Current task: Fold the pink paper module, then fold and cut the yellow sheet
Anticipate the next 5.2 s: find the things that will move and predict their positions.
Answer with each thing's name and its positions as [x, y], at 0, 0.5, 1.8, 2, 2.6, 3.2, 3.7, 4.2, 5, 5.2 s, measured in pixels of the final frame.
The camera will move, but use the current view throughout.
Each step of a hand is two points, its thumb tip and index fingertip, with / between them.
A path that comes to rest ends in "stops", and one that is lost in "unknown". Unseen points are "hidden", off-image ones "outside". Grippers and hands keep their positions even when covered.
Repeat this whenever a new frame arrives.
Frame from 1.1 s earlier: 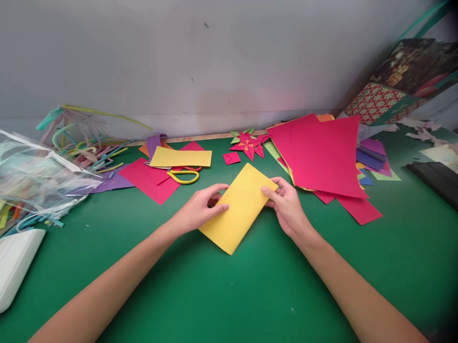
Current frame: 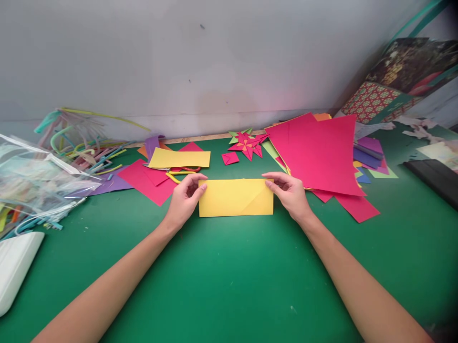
large creased yellow sheet: [236, 198] [235, 199] [234, 199] [234, 199] [235, 199] [235, 199] [234, 198] [235, 196] [238, 217] [239, 213]
left hand: [207, 185]/[206, 181] [205, 185]/[205, 181] [205, 184]/[206, 181] [205, 184]/[206, 180] [206, 184]/[206, 180] [206, 185]/[206, 181] [205, 184]/[204, 180] [203, 183]/[201, 179] [236, 204]/[235, 201] [234, 201]/[230, 198]
right hand: [266, 182]/[263, 177] [264, 184]/[261, 180] [265, 182]/[262, 181] [265, 181]/[262, 180] [265, 182]/[263, 182] [265, 182]/[262, 181] [263, 184]/[261, 177] [264, 185]/[265, 182] [278, 184]/[265, 179] [286, 175]/[259, 172]

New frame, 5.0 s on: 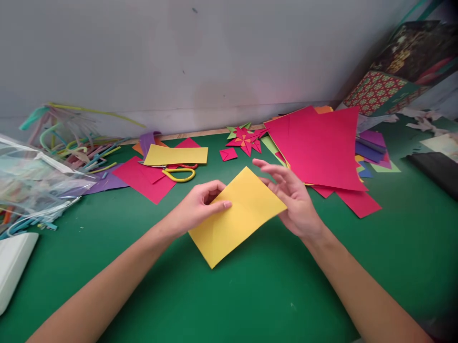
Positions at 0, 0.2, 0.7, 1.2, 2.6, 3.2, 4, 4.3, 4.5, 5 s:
large creased yellow sheet: [236, 214] [237, 210] [243, 229] [239, 220] [241, 184] [236, 195] [237, 195] [234, 193] stops
left hand: [234, 202]/[233, 198] [232, 198]/[228, 195] [233, 200]/[236, 193] [227, 193]/[226, 202] [209, 185]/[208, 172] [205, 184]/[206, 179] [205, 184]/[205, 177] stops
right hand: [278, 180]/[264, 175] [286, 171]/[258, 168] [257, 190]/[248, 192] [258, 185]/[255, 186] [270, 174]/[273, 161] [265, 178]/[263, 172] stops

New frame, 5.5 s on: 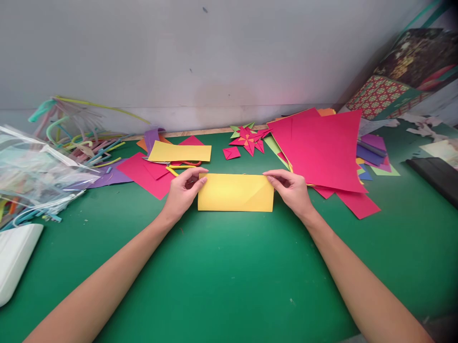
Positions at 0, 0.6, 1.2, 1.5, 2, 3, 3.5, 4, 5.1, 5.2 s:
large creased yellow sheet: [235, 192] [236, 194] [237, 198] [237, 198] [235, 201] [237, 180] [227, 189] [235, 206] [213, 246] [215, 246]
left hand: [207, 179]/[207, 174] [208, 180]/[209, 176] [207, 184]/[211, 183] [208, 184]/[211, 183] [206, 182]/[209, 182] [226, 211]/[243, 214] [217, 179]/[219, 177] [228, 195]/[230, 184] [228, 194]/[227, 200] [229, 193]/[228, 199]
right hand: [268, 178]/[264, 175] [268, 177]/[263, 176] [264, 183]/[260, 184] [264, 183]/[259, 182] [264, 181]/[261, 174] [255, 183]/[255, 171] [247, 188]/[247, 176] [238, 201]/[236, 202] [239, 203]/[242, 211] [238, 205]/[241, 213]

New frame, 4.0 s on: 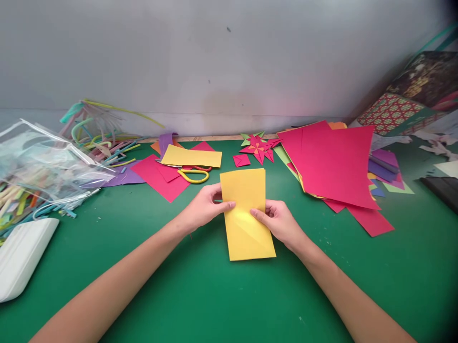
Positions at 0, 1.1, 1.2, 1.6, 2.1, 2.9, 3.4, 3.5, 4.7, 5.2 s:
large creased yellow sheet: [247, 214] [224, 254] [226, 254] [226, 249] [234, 241] [266, 210] [243, 219] [231, 232] [235, 239] [220, 255]
scissors with yellow and red handles: [188, 172] [188, 172] [188, 172] [188, 172] [188, 172] [188, 172] [188, 172] [188, 172] [188, 172] [198, 179]
left hand: [241, 203]/[242, 192] [241, 202]/[238, 208] [241, 201]/[240, 207] [243, 205]/[243, 211] [241, 209]/[243, 214] [224, 201]/[223, 206] [244, 201]/[247, 194] [251, 206]/[253, 203] [246, 230]/[237, 227] [228, 245]/[239, 237]
right hand: [250, 210]/[246, 210] [250, 212]/[253, 220] [250, 213]/[252, 222] [251, 210]/[249, 217] [260, 201]/[259, 207] [297, 181]/[298, 184] [274, 192]/[272, 196] [264, 199]/[262, 202] [264, 177]/[255, 178] [205, 185]/[207, 181]

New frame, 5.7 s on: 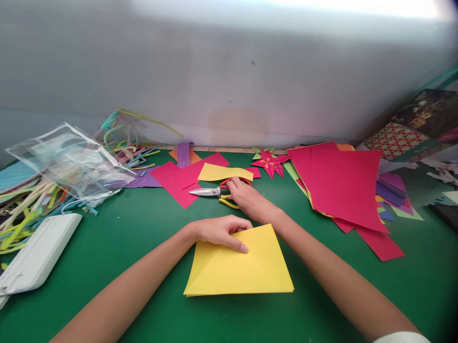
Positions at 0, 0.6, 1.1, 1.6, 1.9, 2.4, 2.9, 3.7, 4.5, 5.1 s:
large creased yellow sheet: [240, 263] [232, 239] [230, 213] [254, 206] [238, 218] [251, 203] [248, 200] [239, 202] [237, 202] [238, 193]
scissors with yellow and red handles: [221, 192] [287, 192] [281, 202] [303, 197] [293, 198] [292, 198] [297, 198] [302, 199] [303, 199] [311, 200]
small yellow paper strip: [225, 173] [226, 164] stops
left hand: [251, 254]/[251, 244] [244, 226]/[246, 218] [238, 186]/[235, 192] [256, 218]/[267, 222] [253, 195]/[251, 201] [279, 252]/[269, 259] [258, 205]/[253, 211] [261, 217]/[255, 215] [267, 226]/[259, 233] [265, 209]/[254, 228]
right hand: [229, 195]/[223, 189] [273, 199]/[276, 208] [266, 208]/[279, 211] [292, 197]/[282, 208] [288, 201]/[273, 207] [274, 204]/[282, 209] [278, 206]/[284, 206] [283, 203]/[289, 203] [282, 203]/[286, 204] [291, 201]/[290, 211]

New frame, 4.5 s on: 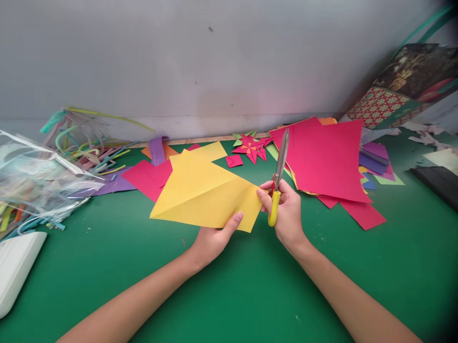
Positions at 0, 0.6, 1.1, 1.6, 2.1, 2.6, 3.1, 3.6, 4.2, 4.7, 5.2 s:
large creased yellow sheet: [209, 195] [209, 186] [164, 159] [163, 166] [164, 169] [164, 171] [163, 171] [162, 171] [158, 173] stops
scissors with yellow and red handles: [277, 183] [284, 182] [242, 219] stops
left hand: [243, 216]/[236, 224] [239, 199]/[230, 220] [215, 160]/[217, 182] [217, 166]/[220, 188] [218, 168]/[222, 190] stops
right hand: [257, 190]/[263, 190] [264, 187]/[266, 197] [236, 219]/[229, 234] [233, 223]/[232, 234] [232, 226]/[234, 237] [232, 224]/[236, 236] [232, 224]/[237, 237] [232, 225]/[238, 238] [234, 227]/[233, 236] [235, 224]/[235, 237] [234, 225]/[237, 238]

